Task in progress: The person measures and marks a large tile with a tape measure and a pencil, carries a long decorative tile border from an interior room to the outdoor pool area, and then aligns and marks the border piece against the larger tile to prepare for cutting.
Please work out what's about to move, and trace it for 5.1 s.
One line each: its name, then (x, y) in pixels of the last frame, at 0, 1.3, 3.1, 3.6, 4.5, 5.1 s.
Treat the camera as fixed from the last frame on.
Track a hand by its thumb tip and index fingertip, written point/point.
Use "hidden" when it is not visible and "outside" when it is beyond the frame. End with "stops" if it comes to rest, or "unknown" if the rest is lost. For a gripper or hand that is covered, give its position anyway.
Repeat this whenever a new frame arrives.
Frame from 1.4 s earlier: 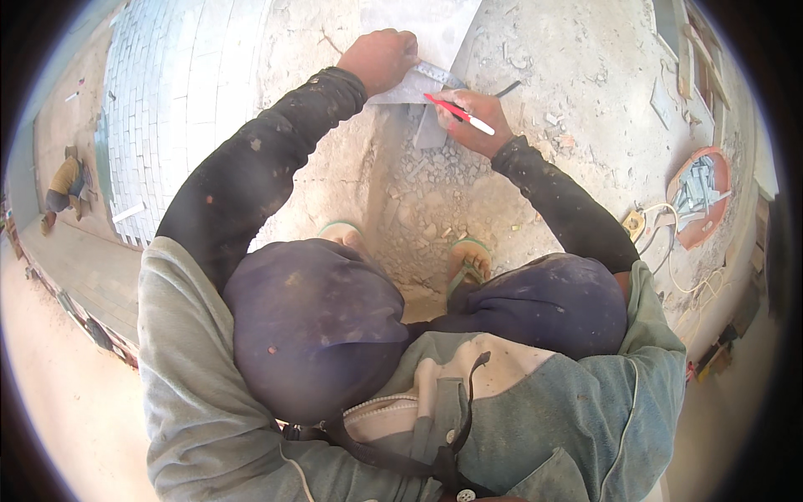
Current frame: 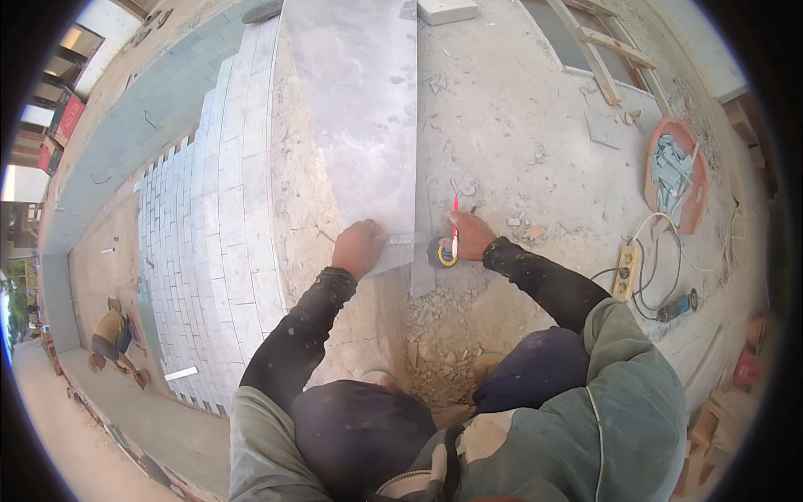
red and white marking pencil: (455, 223) (552, 285) hidden hidden hidden outside
yellow and black tape measure: (443, 252) (542, 294) hidden hidden hidden hidden
left hand: (385, 237)/(377, 236) (359, 243)/(353, 231) outside/(325, 30) outside outside outside
right hand: (442, 236)/(445, 212) (536, 304)/(553, 272) unknown

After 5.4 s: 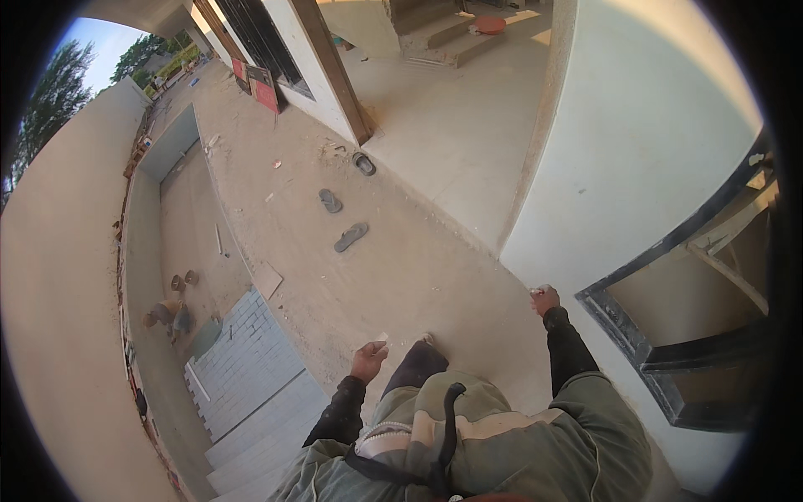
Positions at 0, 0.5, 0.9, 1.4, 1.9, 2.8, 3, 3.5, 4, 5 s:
red and white marking pencil: (537, 291) (495, 224) (490, 167) (470, 89) (433, 54) (390, 22) (386, 25) (351, 21) (324, 20) (308, 30)
left hand: (385, 351)/(384, 348) (375, 298)/(371, 302) (373, 180)/(372, 186) (373, 134)/(372, 142) (374, 84)/(374, 89) (358, 65)/(358, 70) (351, 64)/(352, 69) (321, 51)/(321, 54) (307, 48)/(309, 51) (285, 41)/(284, 44)
right hand: (531, 293)/(535, 296) (486, 216)/(489, 220) (486, 168)/(489, 171) (464, 90)/(468, 93) (473, 59)/(475, 65) (389, 22)/(393, 24) (385, 26)/(390, 28) (383, 33)/(389, 34) (321, 21)/(326, 22) (306, 31)/(307, 32)

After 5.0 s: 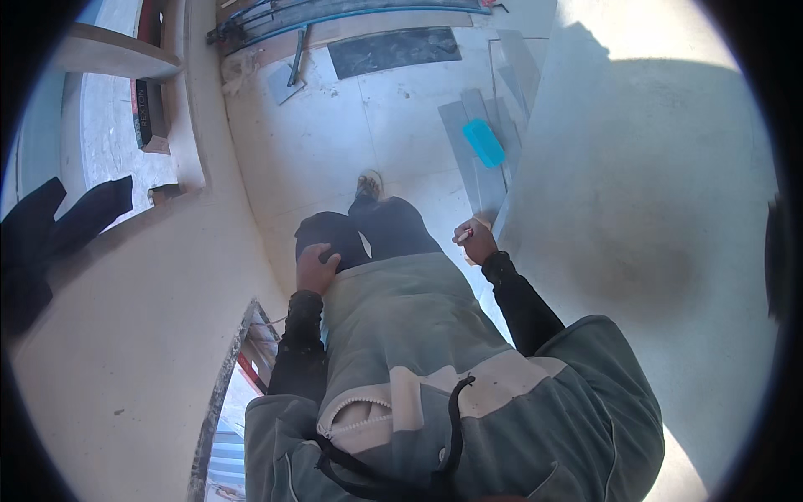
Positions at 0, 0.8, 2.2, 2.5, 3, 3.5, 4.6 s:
red and white marking pencil: (465, 235) (387, 140) (387, 141) (388, 140) (390, 140) (384, 137) (358, 276)
left hand: (338, 256)/(328, 247) (314, 142)/(308, 130) (325, 136)/(319, 121) (326, 137)/(321, 122) (327, 137)/(323, 122) (324, 124)/(321, 109) (282, 119)/(280, 122)
right hand: (456, 235)/(456, 232) (379, 139)/(385, 139) (381, 143)/(386, 142) (382, 141)/(387, 141) (383, 142)/(388, 141) (376, 138)/(381, 139) (346, 266)/(351, 271)

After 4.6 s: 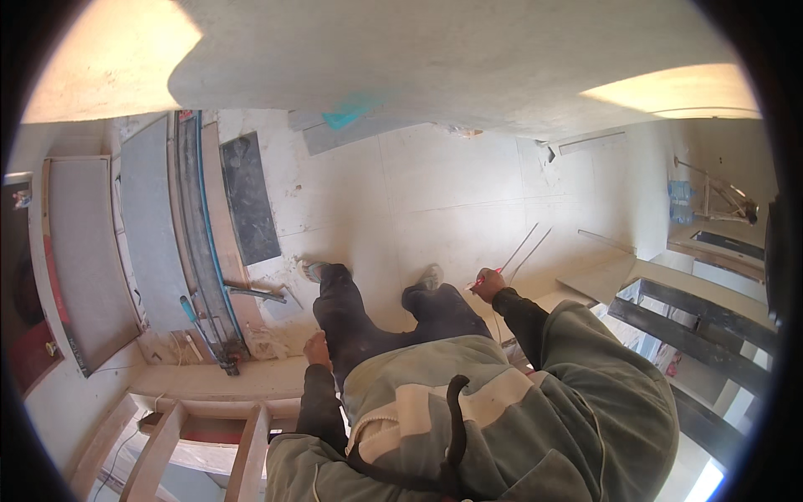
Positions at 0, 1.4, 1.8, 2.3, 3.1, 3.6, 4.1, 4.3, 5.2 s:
red and white marking pencil: (484, 279) (573, 313) (626, 275) (645, 267) hidden hidden (653, 111) (645, 119) (613, 135)
left hand: (323, 332)/(325, 332) (588, 154)/(582, 152) (621, 163)/(614, 158) (635, 170)/(630, 165) (656, 165)/(651, 165) (655, 156)/(651, 157) (671, 158)/(667, 158) stops
right hand: (473, 288)/(478, 284) (574, 309)/(572, 313) (626, 274)/(624, 277) (645, 261)/(643, 266) (682, 174)/(681, 176) (672, 142)/(672, 141) (656, 119)/(651, 114) (646, 123)/(645, 120) (614, 140)/(612, 134)

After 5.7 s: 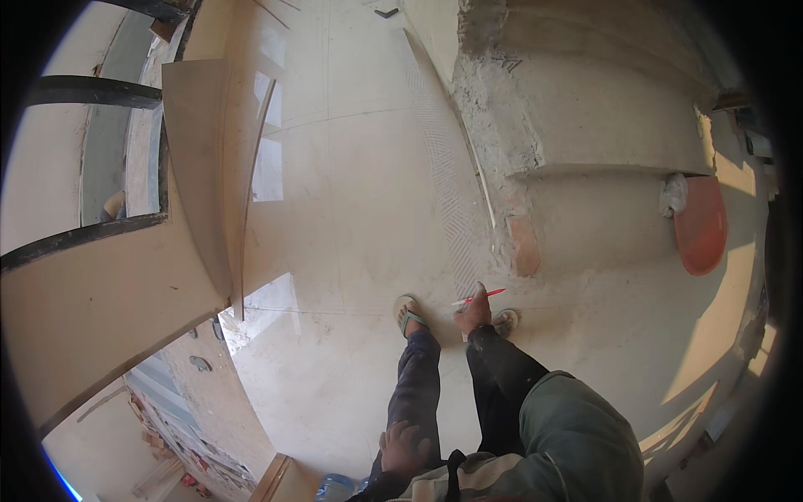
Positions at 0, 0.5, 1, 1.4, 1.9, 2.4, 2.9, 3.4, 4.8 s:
red and white marking pencil: (479, 296) (425, 198) outside hidden hidden hidden (457, 5) hidden hidden
long tile border strip with ribbed back: (447, 176) (443, 147) (353, 47) outside outside outside outside hidden (138, 400)
left hand: (427, 443)/(419, 429) (365, 382)/(401, 350) unknown
right hand: (461, 309)/(482, 282) (388, 229)/(419, 200) outside unknown

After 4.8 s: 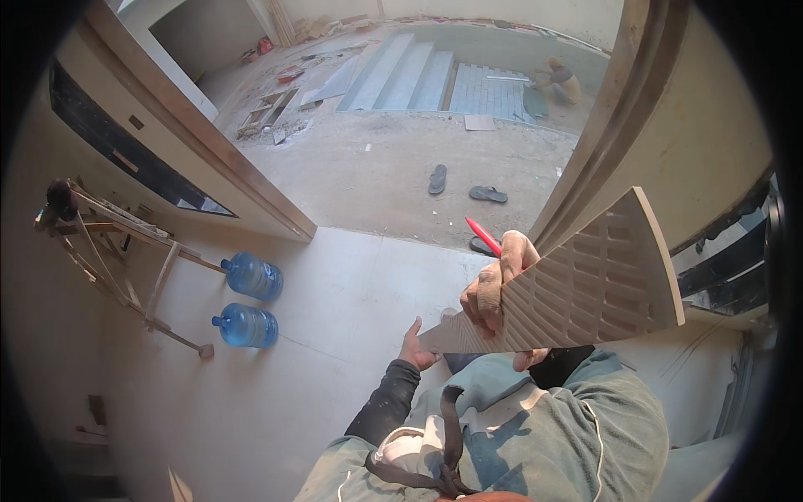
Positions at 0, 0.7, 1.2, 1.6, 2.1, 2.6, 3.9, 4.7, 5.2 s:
red and white marking pencil: (484, 237) (386, 86) (437, 244) (413, 106) (386, 132) (376, 105) (381, 65) (372, 51) (373, 31)
long tile border strip with ribbed back: (552, 299) (429, 157) (410, 134) (356, 106) (322, 89) (295, 83) (302, 73) (327, 63) (335, 55)
left hand: (417, 318)/(437, 328) (341, 188)/(344, 188) (333, 126)/(337, 128) (314, 111)/(315, 113) (295, 104)/(294, 107) (281, 106)/(279, 107) (282, 83)/(281, 85) (312, 65)/(310, 70) (321, 56)/(322, 62)
right hand: (522, 339)/(496, 293) (382, 85)/(382, 87) (432, 245)/(437, 248) (406, 108)/(409, 109) (383, 132)/(387, 135) (372, 105)/(375, 107) (378, 66)/(378, 67) (370, 52)/(372, 52) (370, 32)/(375, 32)

